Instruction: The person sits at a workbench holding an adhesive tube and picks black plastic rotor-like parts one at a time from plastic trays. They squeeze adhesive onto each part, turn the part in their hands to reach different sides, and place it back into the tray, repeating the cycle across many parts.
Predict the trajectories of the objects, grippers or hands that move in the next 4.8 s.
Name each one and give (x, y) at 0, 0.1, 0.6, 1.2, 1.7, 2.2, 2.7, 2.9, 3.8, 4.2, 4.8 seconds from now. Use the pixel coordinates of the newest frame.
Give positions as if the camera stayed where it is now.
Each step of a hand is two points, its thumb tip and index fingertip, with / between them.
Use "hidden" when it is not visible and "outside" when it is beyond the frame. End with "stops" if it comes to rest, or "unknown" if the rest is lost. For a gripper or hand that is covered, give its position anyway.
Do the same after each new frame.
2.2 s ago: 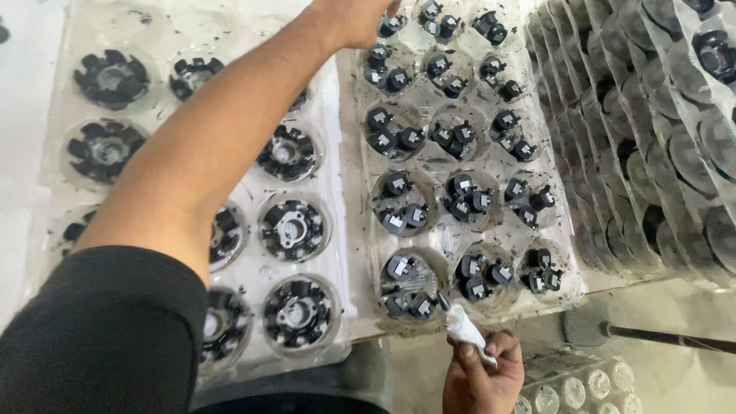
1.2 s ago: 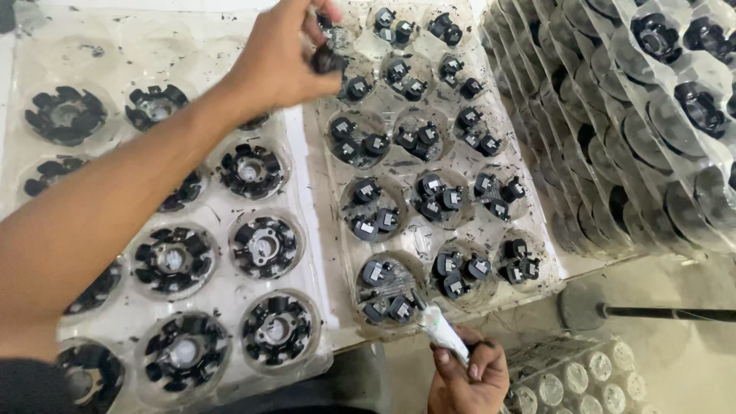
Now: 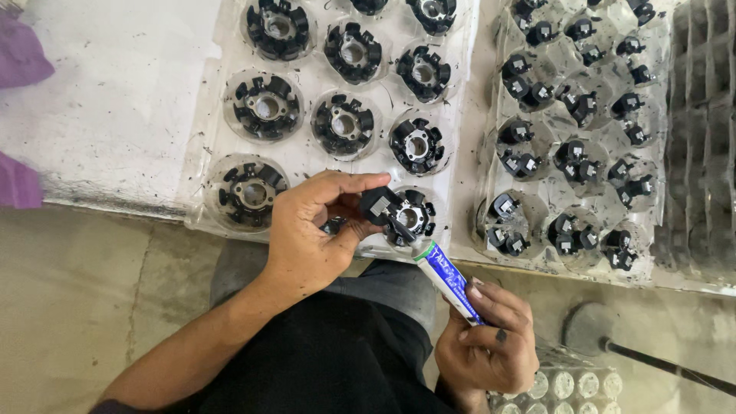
blue and white adhesive tube: (447, 279) (444, 278) (440, 279) (437, 274) (515, 291) (516, 286) (564, 289) (563, 291) (518, 261) (436, 261) (441, 290)
small black coil part: (379, 206) (380, 206) (379, 206) (376, 200) (383, 216) (394, 220) (503, 24) hidden hidden hidden hidden
left hand: (369, 223)/(384, 182) (369, 224)/(385, 181) (374, 225)/(383, 181) (378, 225)/(384, 180) (363, 225)/(394, 197) (380, 228)/(411, 205) (497, 49)/(494, 14) unknown
right hand: (454, 282)/(473, 330) (457, 283)/(468, 332) (461, 288)/(465, 344) (462, 284)/(465, 335) (521, 304)/(556, 341) (517, 296)/(542, 336) (564, 300)/(576, 333) (566, 299)/(574, 316) (517, 273)/(532, 300) (440, 271)/(469, 302) (443, 305)/(470, 333)

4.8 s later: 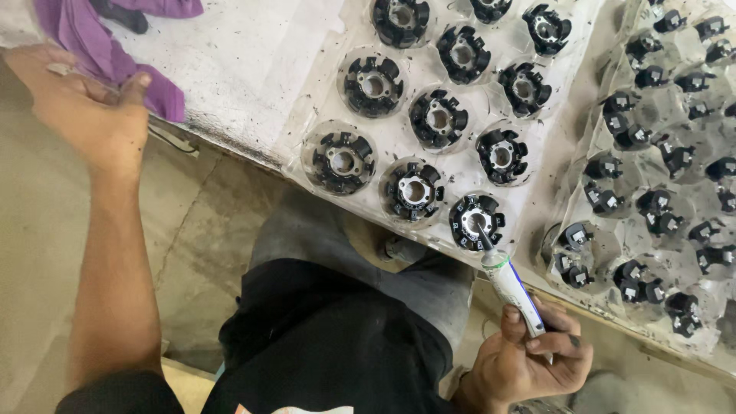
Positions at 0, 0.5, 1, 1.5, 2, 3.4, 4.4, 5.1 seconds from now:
blue and white adhesive tube: (514, 292) (487, 296) (480, 292) (436, 289) (432, 280) (443, 268) (476, 273) (513, 276)
black rotor-like ring with metal hub: (343, 161) (343, 161) (355, 198) (354, 185) (365, 190) (370, 188) (344, 158) (331, 160)
black rotor-like ring with metal hub: (374, 85) (374, 85) (374, 85) (374, 85) (374, 85) (374, 85) (374, 85) (401, 131)
left hand: (143, 90)/(76, 61) (360, 209)/(338, 176) (361, 250)/(350, 204) (320, 170)/(360, 137) (369, 189)/(395, 167) (334, 160)/(373, 150) (356, 120)/(358, 117) (406, 155)/(397, 130)
right hand: (515, 307)/(536, 342) (488, 313)/(514, 340) (484, 309)/(507, 332) (437, 300)/(468, 349) (439, 284)/(456, 342) (447, 275)/(464, 330) (476, 282)/(503, 327) (505, 295)/(537, 324)

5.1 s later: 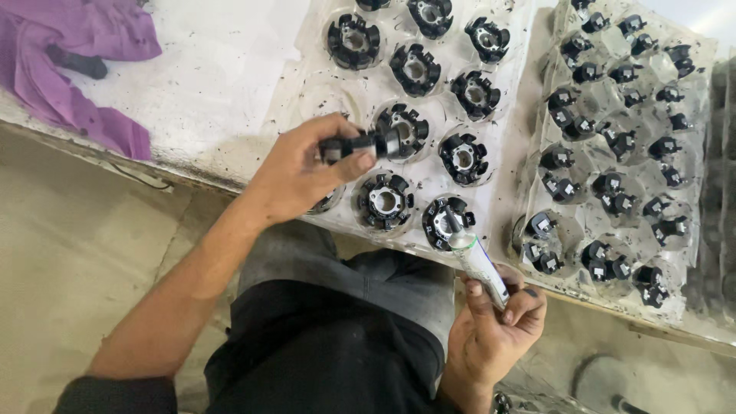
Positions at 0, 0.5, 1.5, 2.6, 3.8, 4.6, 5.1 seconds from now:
blue and white adhesive tube: (481, 268) (428, 283) (415, 278) (420, 266) (471, 286) (454, 277) (441, 297)
black rotor-like ring with metal hub: (361, 145) (348, 185) (352, 196) (347, 194) (332, 106) stops
black rotor-like ring with metal hub: (405, 129) (405, 129) (405, 129) (405, 129) (405, 129) (357, 169) (376, 209)
left hand: (365, 167)/(355, 145) (317, 167)/(355, 143) (341, 184)/(371, 170) (311, 166)/(351, 166) (411, 158)/(397, 138) (338, 170)/(364, 121) (363, 209)/(391, 185)
right hand: (475, 287)/(508, 311) (428, 289)/(460, 334) (427, 281)/(447, 341) (425, 270)/(447, 320) (476, 303)/(506, 333) (460, 294)/(497, 309) (442, 303)/(474, 345)

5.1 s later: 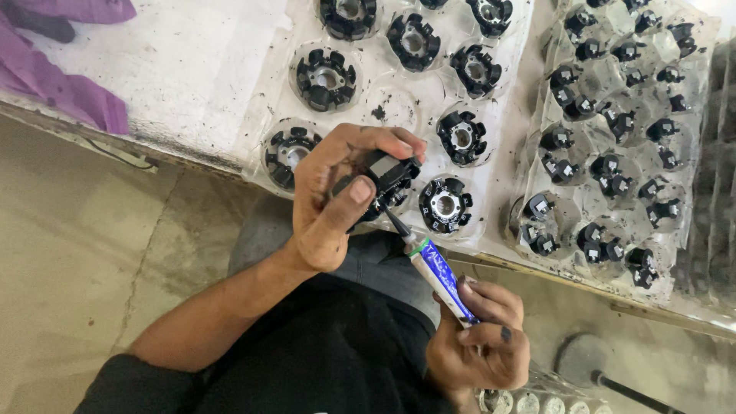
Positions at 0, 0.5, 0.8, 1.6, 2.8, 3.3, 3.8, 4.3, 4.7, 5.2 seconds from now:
blue and white adhesive tube: (442, 279) (425, 274) (423, 270) (439, 259) (475, 263) (510, 274) (500, 262) (444, 269) (445, 280) (437, 274)
black rotor-like ring with metal hub: (377, 186) (368, 181) (368, 179) (359, 177) (384, 113) (406, 127) (398, 110) stops
black rotor-like ring with metal hub: hidden hidden hidden hidden hidden hidden (401, 188) (362, 169) (384, 193) (385, 189)
left hand: (365, 185)/(394, 160) (368, 184)/(393, 160) (366, 174)/(391, 157) (315, 149)/(356, 136) (371, 76)/(391, 85) (416, 144)/(406, 133) (411, 227)/(395, 193) (337, 164)/(372, 120) (383, 199)/(402, 173) (385, 188)/(404, 168)
right hand: (442, 285)/(475, 328) (439, 278)/(454, 328) (438, 274)/(453, 329) (445, 265)/(460, 320) (471, 269)/(502, 311) (508, 290)/(534, 319) (490, 279)/(525, 295) (443, 279)/(478, 317) (444, 281)/(472, 327) (449, 279)/(468, 330)

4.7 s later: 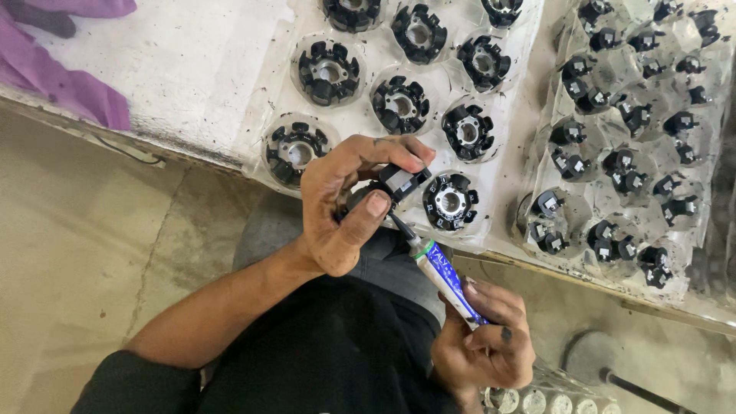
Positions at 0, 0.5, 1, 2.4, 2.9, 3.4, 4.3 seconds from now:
blue and white adhesive tube: (447, 281) (439, 274) (436, 269) (467, 258) (542, 281) (568, 293) (503, 232)
black rotor-like ring with metal hub: (383, 192) (384, 189) (379, 178) (370, 159) (388, 176) (392, 177) hidden
black rotor-like ring with metal hub: (450, 201) (450, 201) (450, 201) (450, 201) (450, 201) (468, 214) (421, 181)
left hand: (381, 199)/(402, 171) (384, 187)/(405, 166) (363, 163)/(388, 147) (345, 127)/(375, 125) (418, 190)/(424, 173) (483, 245)/(469, 207) (415, 197)/(418, 137)
right hand: (447, 282)/(475, 330) (452, 279)/(471, 333) (447, 274)/(470, 327) (463, 262)/(495, 305) (537, 283)/(564, 333) (567, 308)/(590, 338) (501, 252)/(520, 278)

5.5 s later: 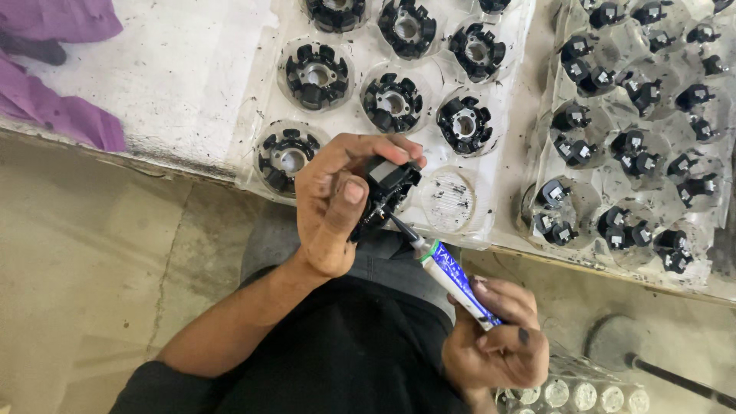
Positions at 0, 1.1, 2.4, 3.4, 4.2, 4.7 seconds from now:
blue and white adhesive tube: (457, 282) (442, 283) (489, 265) (563, 297) (515, 282) (481, 295)
black rotor-like ring with metal hub: (381, 195) (373, 194) (390, 183) (456, 201) stops
black rotor-like ring with metal hub: (465, 124) (465, 124) (465, 124) (465, 124) (410, 148) (415, 195)
left hand: (351, 184)/(391, 162) (342, 172)/(381, 159) (358, 151)/(393, 154) (504, 157)/(468, 125) (403, 172)/(430, 122) (422, 200)/(442, 176)
right hand: (453, 284)/(490, 329) (459, 286)/(478, 340) (491, 270)/(523, 321) (564, 311)/(587, 352) (511, 297)/(547, 323) (478, 295)/(509, 346)

